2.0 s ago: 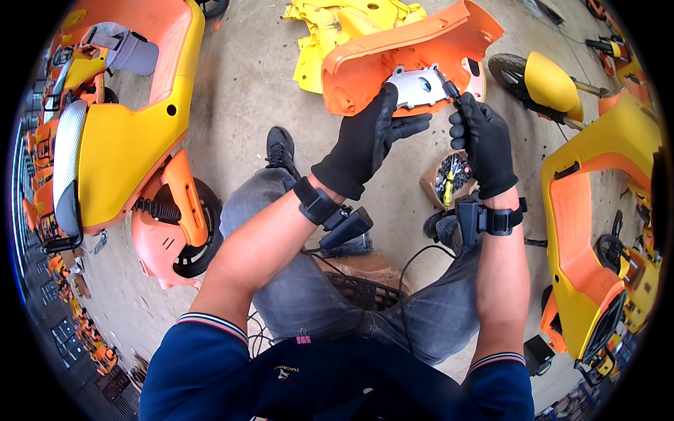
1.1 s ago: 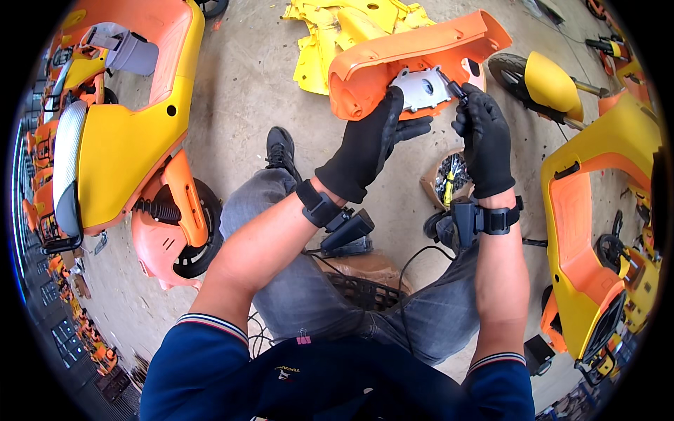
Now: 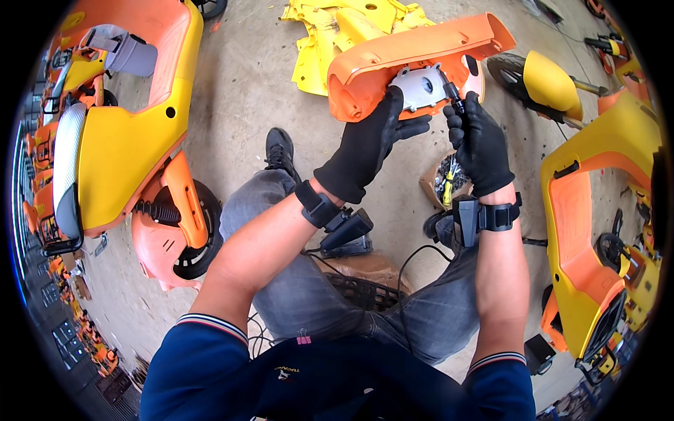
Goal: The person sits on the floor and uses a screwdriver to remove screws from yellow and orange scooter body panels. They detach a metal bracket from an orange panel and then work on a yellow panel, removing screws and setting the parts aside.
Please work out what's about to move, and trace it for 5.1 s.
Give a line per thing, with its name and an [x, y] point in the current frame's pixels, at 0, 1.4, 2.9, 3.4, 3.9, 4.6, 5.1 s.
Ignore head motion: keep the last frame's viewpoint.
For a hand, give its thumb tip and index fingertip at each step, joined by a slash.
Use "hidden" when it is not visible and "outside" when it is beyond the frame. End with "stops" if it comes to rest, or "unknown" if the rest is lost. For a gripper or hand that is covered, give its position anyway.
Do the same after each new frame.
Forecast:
orange scooter panel with silver bracket: [413, 61] [423, 70] [429, 73] [429, 72] [432, 75] [413, 61] [433, 75]
black screwdriver: [452, 94] [462, 93] [465, 93] [466, 93] [465, 97] stops
left hand: [395, 86]/[407, 80] [408, 96]/[417, 84] [413, 101]/[422, 89] [413, 100]/[421, 88] [415, 103]/[423, 91] [398, 91]/[410, 80] [414, 101]/[422, 92]
right hand: [474, 94]/[455, 103] [479, 88]/[462, 88] [477, 87]/[469, 80] [475, 89]/[471, 83] [479, 88]/[471, 86] [477, 92]/[469, 81] [485, 89]/[471, 87]

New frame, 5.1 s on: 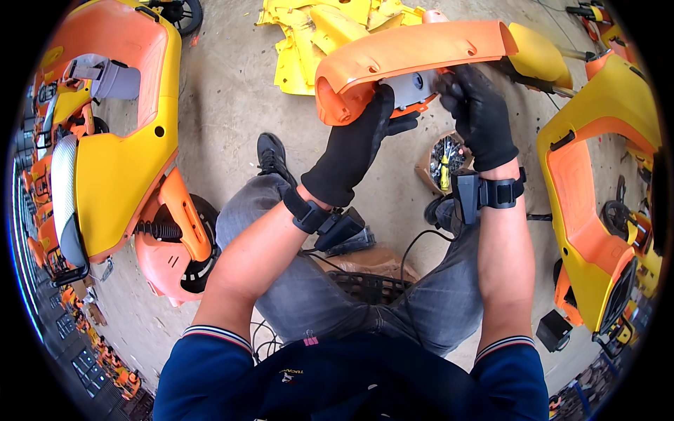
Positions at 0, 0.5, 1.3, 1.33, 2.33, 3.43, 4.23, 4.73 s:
orange scooter panel with silver bracket: [405, 59] [429, 79] [430, 80] [430, 80] [433, 79] [428, 76] [354, 39] [361, 38]
black screwdriver: [447, 82] hidden hidden hidden hidden [438, 117] [446, 92] [421, 87]
left hand: [389, 88]/[398, 78] [402, 112]/[406, 90] [404, 113]/[407, 88] [404, 113]/[407, 88] [403, 115]/[408, 92] [401, 107]/[406, 88] [339, 67]/[353, 59] [370, 101]/[357, 61]
right hand: [463, 67]/[449, 67] [459, 64]/[452, 67] [451, 72]/[451, 58] [451, 72]/[451, 58] [441, 72]/[448, 53] [439, 78]/[446, 55] [452, 93]/[444, 99] [441, 84]/[421, 82]

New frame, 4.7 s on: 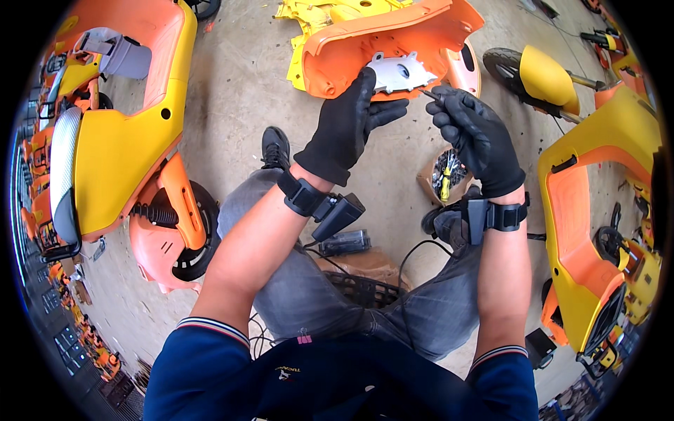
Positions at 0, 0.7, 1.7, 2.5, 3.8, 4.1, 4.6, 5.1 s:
orange scooter panel with silver bracket: [388, 44] [401, 55] [405, 59] [403, 56] [395, 50] [398, 50] [405, 57] [411, 61]
black screwdriver: [439, 99] [417, 95] [413, 99] [412, 92] [409, 90] [408, 94] [415, 95] [421, 96]
left hand: [389, 107]/[382, 66] [381, 82]/[394, 82] [389, 86]/[398, 82] [387, 84]/[396, 77] [381, 81]/[388, 74] [384, 81]/[391, 73] [390, 88]/[397, 79] [396, 91]/[403, 83]
right hand: [459, 99]/[439, 94] [429, 103]/[416, 98] [428, 102]/[412, 106] [416, 113]/[419, 102] [438, 98]/[421, 103] [427, 103]/[413, 108] [430, 98]/[411, 101] [431, 95]/[414, 96]

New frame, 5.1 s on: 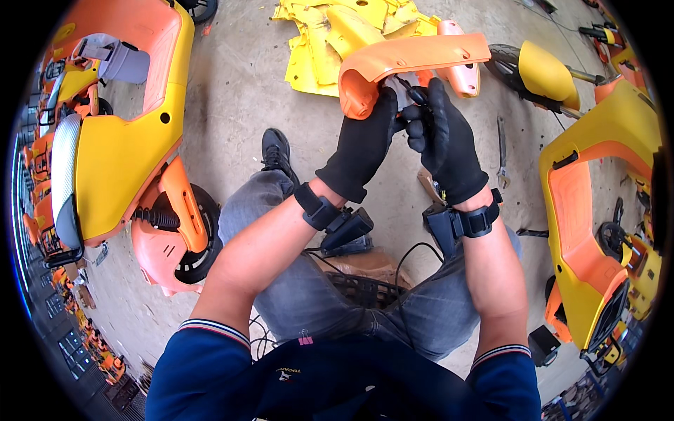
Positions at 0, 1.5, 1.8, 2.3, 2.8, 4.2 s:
orange scooter panel with silver bracket: [405, 60] [410, 63] [410, 62] [410, 62] [410, 61] [437, 85]
left hand: [391, 91]/[399, 82] [395, 94]/[405, 88] [395, 92]/[402, 84] [396, 93]/[405, 84] [393, 93]/[401, 85] [411, 115]/[416, 103]
right hand: [427, 94]/[411, 95] [426, 89]/[417, 88] [428, 91]/[422, 82] [428, 91]/[420, 90] [426, 96]/[419, 87] [426, 100]/[423, 92]

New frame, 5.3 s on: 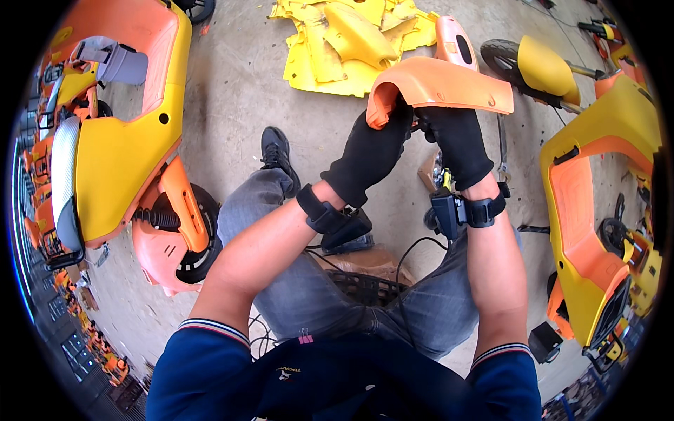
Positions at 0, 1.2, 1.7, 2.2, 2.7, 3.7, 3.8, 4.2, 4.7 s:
orange scooter panel with silver bracket: [434, 84] [435, 81] [383, 47] [376, 42] [372, 41] [367, 38] [368, 38] [373, 38] [376, 41]
black screwdriver: hidden hidden hidden [444, 117] [394, 103] [386, 106] stops
left hand: [406, 105]/[412, 108] [406, 101]/[411, 99] [367, 71]/[375, 62] [372, 89]/[375, 65] [382, 94]/[372, 63] [375, 89]/[372, 65] [373, 87]/[372, 65] [376, 81]/[379, 67] [382, 87]/[385, 71]
right hand: [425, 95]/[420, 97] [422, 98]/[421, 93] [443, 133]/[449, 135] [452, 105]/[445, 108] [412, 102]/[399, 108] [391, 113]/[384, 124] [389, 115]/[384, 124] [400, 109]/[384, 121] [395, 129]/[389, 114]

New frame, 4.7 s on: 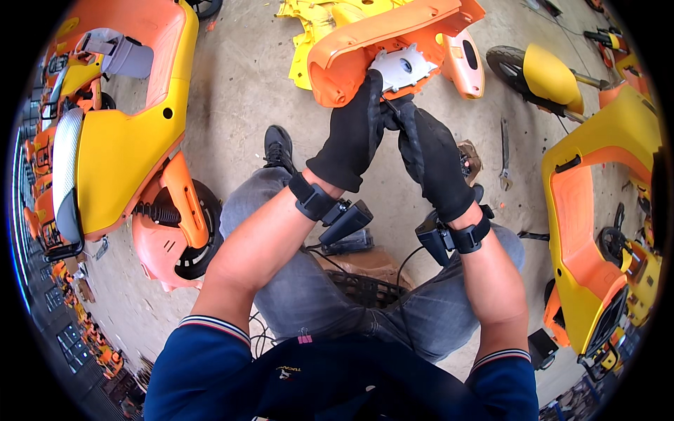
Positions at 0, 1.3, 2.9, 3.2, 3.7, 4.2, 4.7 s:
orange scooter panel with silver bracket: [385, 44] [385, 46] [374, 48] stops
black screwdriver: [395, 109] [397, 111] [398, 109] [400, 109] [404, 110] [417, 113] [416, 114]
left hand: [391, 91]/[393, 74] [374, 77]/[386, 68] [380, 95]/[380, 73] [372, 87]/[379, 75] [398, 107]/[383, 73] [394, 101]/[382, 70] [398, 104]/[382, 67]
right hand: [400, 132]/[396, 117] [412, 106]/[400, 119] [402, 113]/[404, 113] [404, 108]/[405, 115] [403, 108]/[405, 113] [404, 107]/[406, 110] [404, 107]/[406, 102]

